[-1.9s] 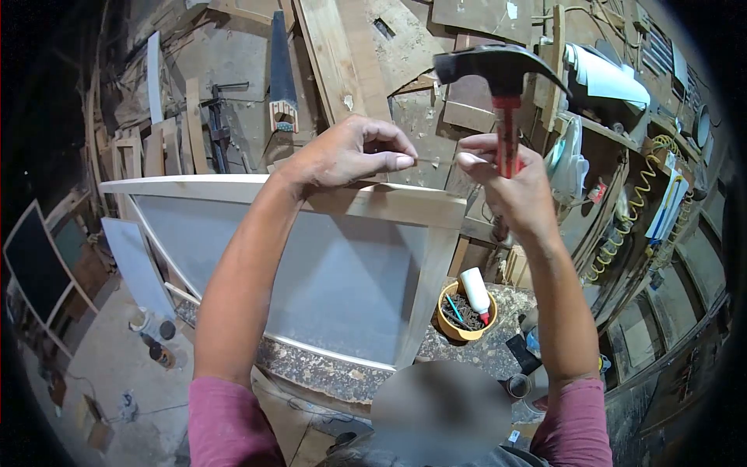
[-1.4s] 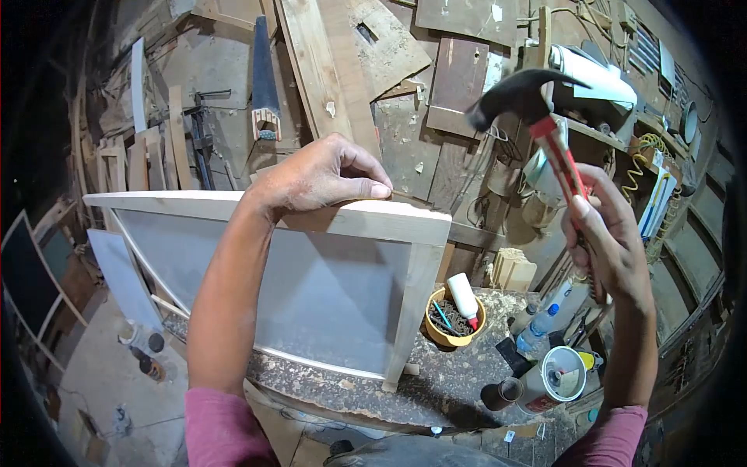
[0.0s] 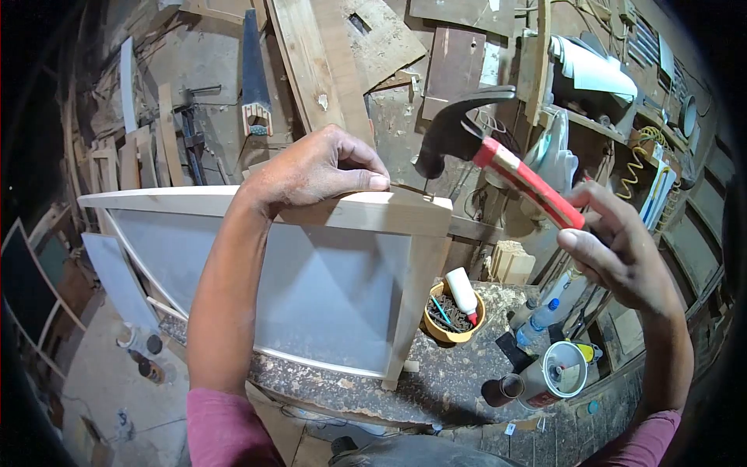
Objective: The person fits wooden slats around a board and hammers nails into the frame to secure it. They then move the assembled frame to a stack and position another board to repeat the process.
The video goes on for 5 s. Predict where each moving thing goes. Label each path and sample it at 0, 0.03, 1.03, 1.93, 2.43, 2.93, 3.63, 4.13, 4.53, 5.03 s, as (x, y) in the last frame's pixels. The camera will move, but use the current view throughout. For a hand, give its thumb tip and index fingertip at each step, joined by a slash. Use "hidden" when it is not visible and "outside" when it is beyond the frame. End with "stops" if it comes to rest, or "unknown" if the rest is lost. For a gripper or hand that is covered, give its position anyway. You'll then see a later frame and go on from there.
red-handled claw hammer: (514, 172) (517, 164) (544, 129) (677, 84) (586, 138) (526, 179) (649, 70) (612, 84) (522, 186) (466, 197)
wood-framed white board: (303, 284) (305, 283) (306, 279) (296, 285) (295, 288) (301, 283) (300, 281) (302, 285) (303, 288) (310, 305)
long metal nail: (409, 189) (410, 189) (411, 187) (411, 189) (423, 200) (420, 197) (422, 192) (415, 197) (407, 196) hidden
left hand: (387, 188)/(381, 184) (387, 188)/(381, 183) (385, 186)/(381, 182) (387, 188)/(381, 189) (398, 197)/(390, 195) (396, 194)/(391, 187) (399, 190)/(391, 186) (387, 192)/(383, 188) (383, 191)/(379, 191) (384, 168)/(366, 179)
right hand: (573, 223)/(564, 207) (572, 227)/(566, 217) (602, 191)/(590, 201) (688, 123)/(666, 129) (617, 191)/(602, 210) (576, 214)/(570, 219) (664, 125)/(640, 120) (645, 142)/(623, 139) (569, 226)/(563, 225) (424, 257)/(449, 228)

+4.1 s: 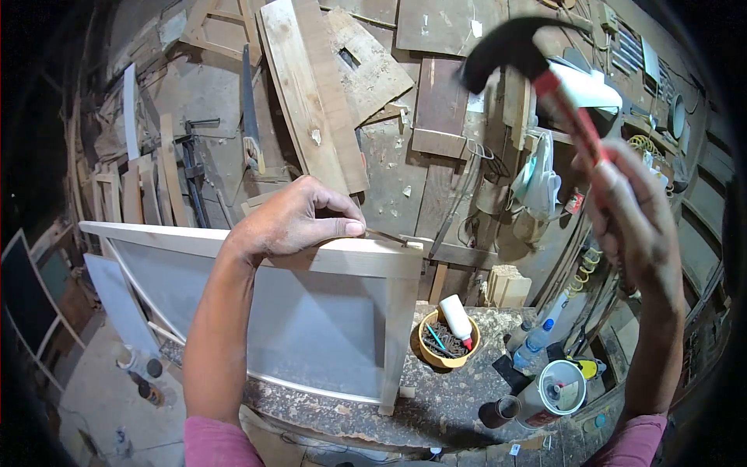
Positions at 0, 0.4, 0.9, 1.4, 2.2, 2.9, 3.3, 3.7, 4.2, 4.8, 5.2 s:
red-handled claw hammer: (566, 111) (480, 223) (435, 233) (454, 246) hidden hidden (261, 403) (105, 235) (87, 198) (84, 168) (87, 182)
wood-framed white board: (287, 315) (288, 318) (296, 333) (279, 331) (175, 310) (121, 265) (93, 256) (87, 252) (92, 252) stops
long metal nail: (386, 236) (380, 235) hidden hidden (164, 211) (103, 207) (98, 214) (92, 222) (98, 222) stops
left hand: (360, 233)/(358, 229) (357, 232)/(355, 231) (360, 209)/(345, 220) (356, 213)/(348, 222) (155, 214)/(156, 219) (102, 215)/(102, 214) (95, 216)/(95, 214) (89, 221)/(93, 219) (94, 221)/(98, 220) stops
right hand: (601, 165)/(582, 164) (525, 257)/(524, 255) (396, 290)/(421, 262) (409, 288)/(413, 276) (497, 270)/(498, 249) (428, 369)/(463, 354) (251, 377)/(283, 372) (104, 257)/(115, 248) (80, 218)/(90, 217) (77, 196)/(87, 182) (74, 202)/(82, 192)

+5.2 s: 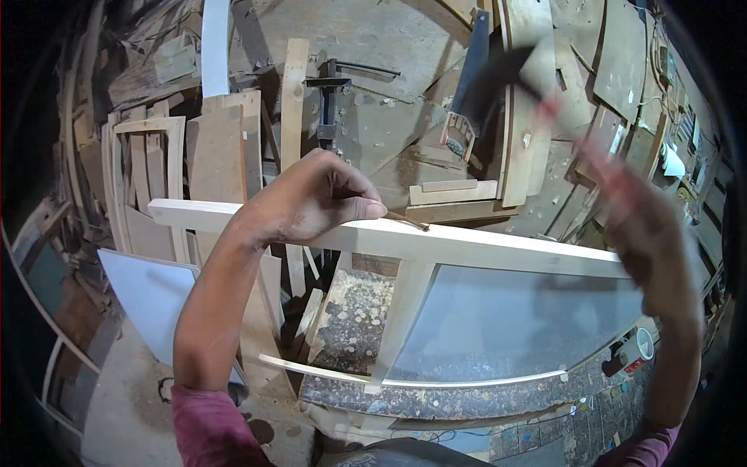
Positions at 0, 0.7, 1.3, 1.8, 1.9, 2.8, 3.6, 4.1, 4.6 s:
red-handled claw hammer: (572, 134) (572, 154) (498, 215) (498, 212) (564, 119) (372, 155) (642, 428) (611, 445) (617, 399)
wood-framed white board: (493, 321) (494, 328) (492, 320) (490, 314) (492, 314) (510, 334) (604, 331) (653, 336) (665, 310)
long metal nail: (406, 221) (402, 206) (395, 214) (394, 207) (398, 211) hidden hidden hidden hidden
left hand: (382, 214)/(374, 207) (379, 205)/(369, 205) (369, 212)/(370, 208) (369, 205)/(370, 202) (369, 200)/(370, 197) (383, 189)/(375, 203) (585, 303)/(580, 260) (671, 304)/(671, 279) (677, 273)/(670, 265)
right hand: (635, 210)/(620, 180) (599, 206)/(583, 194) (538, 258)/(528, 233) (537, 266)/(532, 231) (598, 189)/(590, 182) (413, 209)/(442, 212) (631, 431)/(627, 437) (603, 451)/(600, 459) (614, 406)/(613, 412)

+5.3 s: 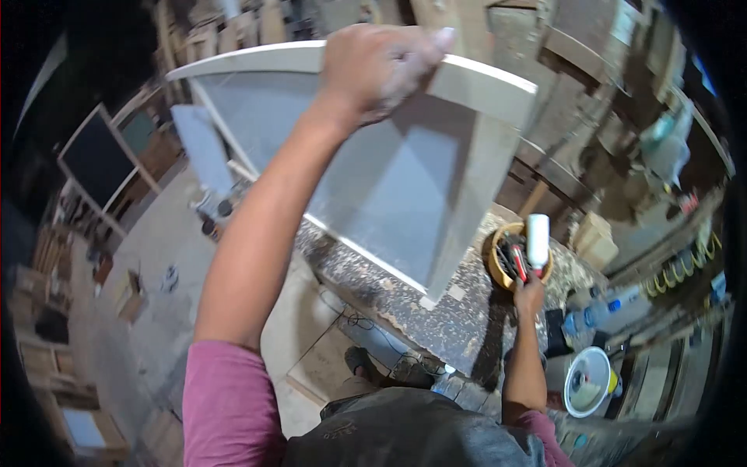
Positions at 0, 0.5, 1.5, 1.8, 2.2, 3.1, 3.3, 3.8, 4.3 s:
red-handled claw hammer: (518, 260) (401, 323) hidden hidden hidden hidden hidden hidden hidden
wood-framed white board: (338, 181) (281, 174) (195, 124) (147, 112) (86, 138) (72, 129) (72, 131) (77, 151) (84, 156)
left hand: (451, 40)/(411, 65) (280, 72)/(262, 74) (69, 172)/(63, 166) (56, 162)/(53, 159) (34, 173)/(34, 175) (44, 136)/(46, 144) (47, 140)/(48, 146) (52, 160)/(55, 164) (57, 167)/(59, 171)
right hand: (520, 278)/(528, 271) (405, 317)/(403, 319) (240, 198)/(252, 202) (215, 175)/(221, 173) (151, 132)/(153, 128) (111, 77)/(121, 73) (101, 87)/(108, 82) (98, 108)/(105, 108) (107, 113)/(113, 114)

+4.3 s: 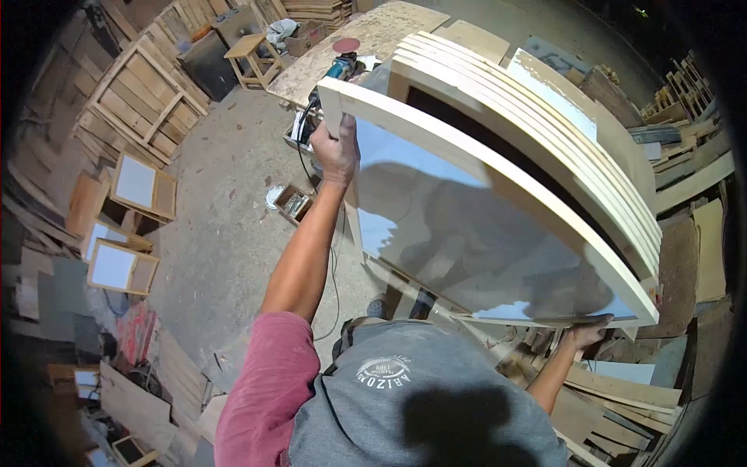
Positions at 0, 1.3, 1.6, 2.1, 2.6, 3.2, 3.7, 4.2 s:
wood-framed white board: (473, 228) (507, 214) (497, 207) (501, 190) (398, 183) (398, 183) hidden hidden
left hand: (345, 113)/(348, 121) (394, 121)/(385, 117) (390, 139)/(380, 136) (358, 274)/(344, 277) (308, 335)/(306, 342) (248, 369)/(250, 371) (252, 360)/(263, 364) (144, 217)/(147, 220)
right hand: (611, 316)/(603, 314) (661, 275)/(667, 277) (642, 238)/(646, 234) (531, 166)/(546, 119) (431, 111)/(441, 63) (327, 233)/(326, 225) (270, 200)/(279, 198) (216, 133)/(222, 134)

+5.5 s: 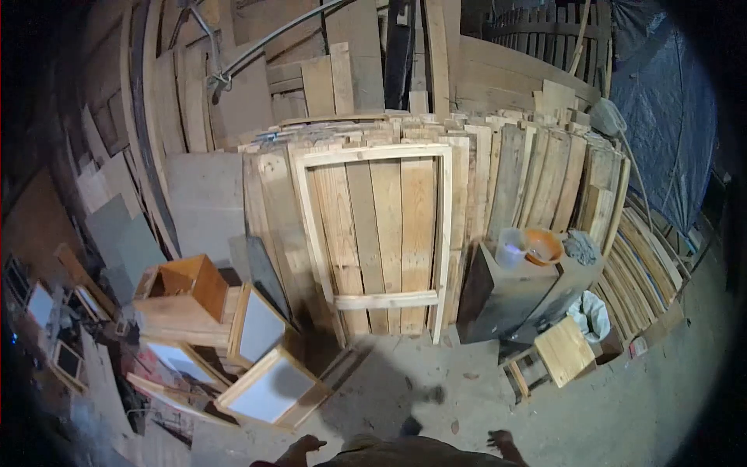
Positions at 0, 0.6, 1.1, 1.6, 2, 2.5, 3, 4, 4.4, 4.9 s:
empty wooden frames with crossbar: (378, 233) (378, 233) (384, 226) (388, 230) (382, 237) (381, 237) (376, 249) (397, 236) stops
left hand: (326, 450)/(319, 447) (342, 255)/(340, 255) (358, 167)/(353, 147) (361, 168)/(354, 150) (362, 170)/(356, 151) (361, 174)/(355, 156) (312, 176)/(304, 164) (296, 179)/(293, 178) stops
right hand: (494, 431)/(491, 434) (442, 350)/(442, 349) (450, 298)/(452, 305) (445, 171)/(459, 167) (445, 169)/(448, 166) (449, 172)/(450, 169) (456, 179)/(459, 177) (456, 173)/(456, 176) stops

